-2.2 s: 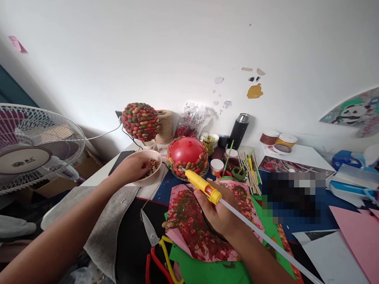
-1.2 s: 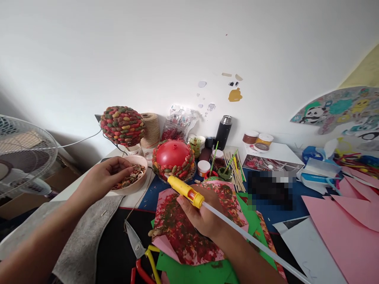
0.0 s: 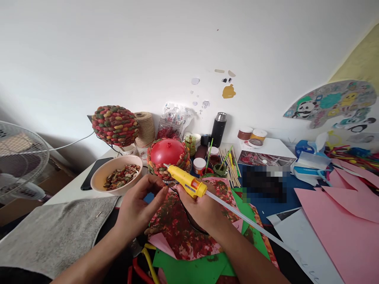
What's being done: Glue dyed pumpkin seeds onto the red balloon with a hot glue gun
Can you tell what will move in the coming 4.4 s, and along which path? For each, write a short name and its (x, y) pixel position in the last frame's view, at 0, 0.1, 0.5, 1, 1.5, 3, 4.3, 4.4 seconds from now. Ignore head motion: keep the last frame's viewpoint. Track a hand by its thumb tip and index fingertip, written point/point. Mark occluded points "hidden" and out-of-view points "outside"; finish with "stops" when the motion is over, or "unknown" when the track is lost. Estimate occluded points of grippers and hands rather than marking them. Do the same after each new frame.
yellow hot glue gun: (187, 181) (188, 180) (188, 181) (188, 180) (182, 186) (200, 176) (196, 175) (196, 175)
left hand: (170, 189)/(162, 190) (166, 186)/(157, 188) (161, 186)/(151, 189) (175, 195)/(170, 197) (173, 199)/(171, 197) (192, 232)/(196, 195) (166, 166)/(162, 163) (166, 167)/(163, 164)
right hand: (180, 186)/(179, 188) (180, 186)/(180, 187) (179, 186)/(179, 191) (180, 185)/(180, 191) (174, 190)/(171, 192) (197, 180)/(181, 186) (192, 178)/(187, 193) (191, 179)/(188, 197)

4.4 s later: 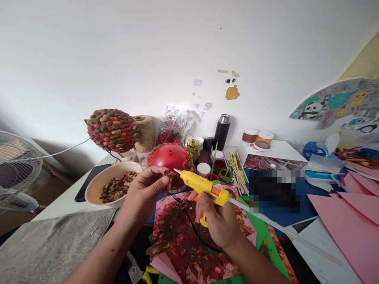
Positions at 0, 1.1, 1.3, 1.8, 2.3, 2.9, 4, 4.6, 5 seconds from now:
right hand: (199, 192)/(196, 210) (195, 196)/(191, 215) (196, 196)/(192, 219) (195, 196)/(193, 219) (194, 195)/(189, 214) (195, 194)/(194, 214) stops

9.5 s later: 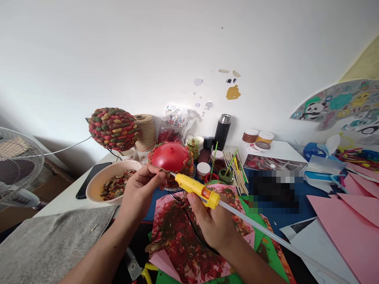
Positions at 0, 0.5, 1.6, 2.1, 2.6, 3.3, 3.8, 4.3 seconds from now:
yellow hot glue gun: (197, 189) (195, 189) (198, 186) (199, 185) (199, 182) (198, 182) stops
olive-green dyed seed shell: (163, 171) (164, 172) (183, 188) stops
left hand: (166, 172)/(162, 175) (165, 172)/(160, 175) (182, 188)/(178, 192) (184, 189)/(180, 192) (184, 190)/(180, 189) stops
right hand: (191, 192)/(197, 214) (189, 192)/(194, 212) (181, 193)/(184, 200) (182, 191)/(190, 206) (186, 190)/(197, 216) (188, 191)/(192, 209) (188, 192)/(186, 207) (188, 192)/(188, 207)

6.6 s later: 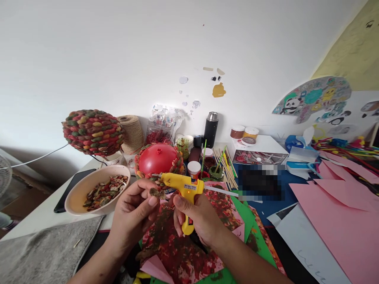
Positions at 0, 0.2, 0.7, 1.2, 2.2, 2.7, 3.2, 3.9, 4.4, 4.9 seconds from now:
yellow hot glue gun: (184, 185) (189, 180) (201, 174) (200, 174) (196, 177) (196, 177) (199, 173) (202, 171) (198, 176) (203, 175)
olive-green dyed seed shell: (156, 192) (131, 180) (156, 175) (168, 170) hidden hidden hidden hidden hidden hidden
left hand: (157, 194)/(155, 192) (135, 184)/(131, 180) (157, 178)/(156, 177) (161, 172)/(157, 173) (163, 171)/(158, 174) (160, 173)/(159, 172) (152, 195)/(149, 202) (155, 152)/(162, 150) (151, 139)/(151, 145) (150, 140)/(153, 146)
right hand: (174, 197)/(179, 216) (181, 185)/(179, 201) (188, 177)/(185, 189) (187, 180)/(186, 189) (182, 184)/(185, 193) (183, 183)/(185, 193) (188, 176)/(186, 188) (190, 172)/(192, 187) (187, 177)/(188, 189) (192, 176)/(190, 188)

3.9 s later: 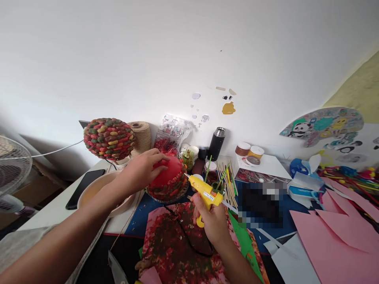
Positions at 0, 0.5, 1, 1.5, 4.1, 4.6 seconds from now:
yellow hot glue gun: (205, 192) (201, 195) (206, 195) (205, 196) (189, 212) (186, 219)
left hand: (163, 166)/(169, 162) (161, 154)/(160, 158) (160, 154)/(162, 158) (163, 154)/(163, 159) unknown
right hand: (195, 193)/(194, 204) (191, 197)/(190, 205) (196, 197)/(192, 204) (194, 198)/(191, 205) (175, 217)/(174, 220) (174, 220)/(173, 224)

